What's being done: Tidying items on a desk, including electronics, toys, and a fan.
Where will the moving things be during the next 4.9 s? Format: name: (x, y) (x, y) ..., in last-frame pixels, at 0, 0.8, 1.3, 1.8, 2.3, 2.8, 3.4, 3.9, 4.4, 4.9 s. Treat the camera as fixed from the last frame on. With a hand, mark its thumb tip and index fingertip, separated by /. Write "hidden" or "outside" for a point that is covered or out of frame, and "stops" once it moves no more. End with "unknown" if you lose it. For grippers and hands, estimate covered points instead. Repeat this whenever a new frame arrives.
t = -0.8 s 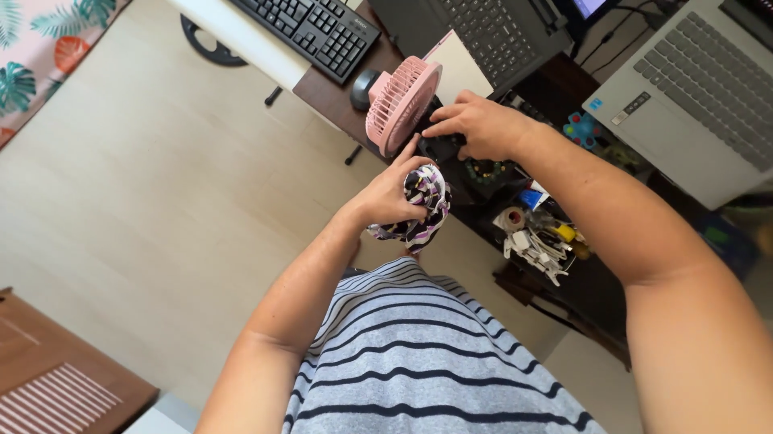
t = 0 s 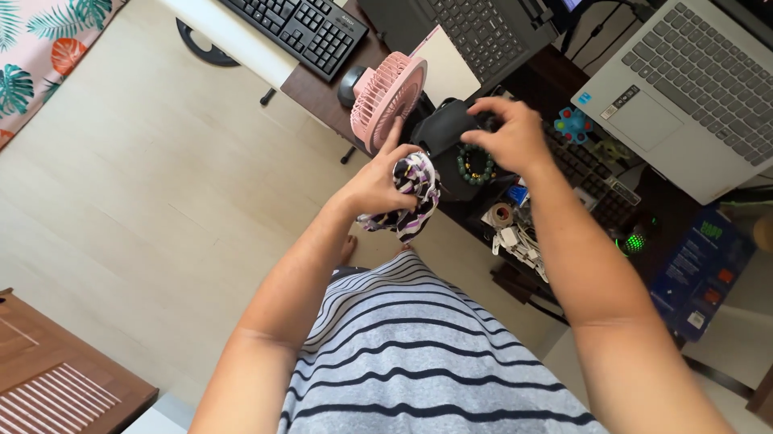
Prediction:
purple, black and white patterned cloth: (411, 195) (411, 188) (417, 175) (421, 170) (424, 168) (424, 165) (423, 164) (544, 188) (607, 267) (612, 281)
small black plastic holder: (444, 125) (451, 118) (471, 109) stops
left hand: (412, 203)/(422, 152) (411, 199)/(431, 150) (411, 188)/(444, 144) (414, 183)/(451, 142) (415, 180)/(452, 139) (415, 177)/(452, 134) (415, 174)/(450, 133) (510, 200)/(541, 137) (573, 324)/(595, 303) (590, 326)/(609, 309)
right hand: (467, 139)/(474, 111) (453, 93)/(482, 89) (485, 139)/(499, 81) (464, 135)/(493, 83) (471, 127)/(497, 77) (488, 163)/(541, 92) (484, 169)/(530, 123) (540, 193)/(574, 168) (597, 279)/(625, 278) (590, 274)/(621, 268)

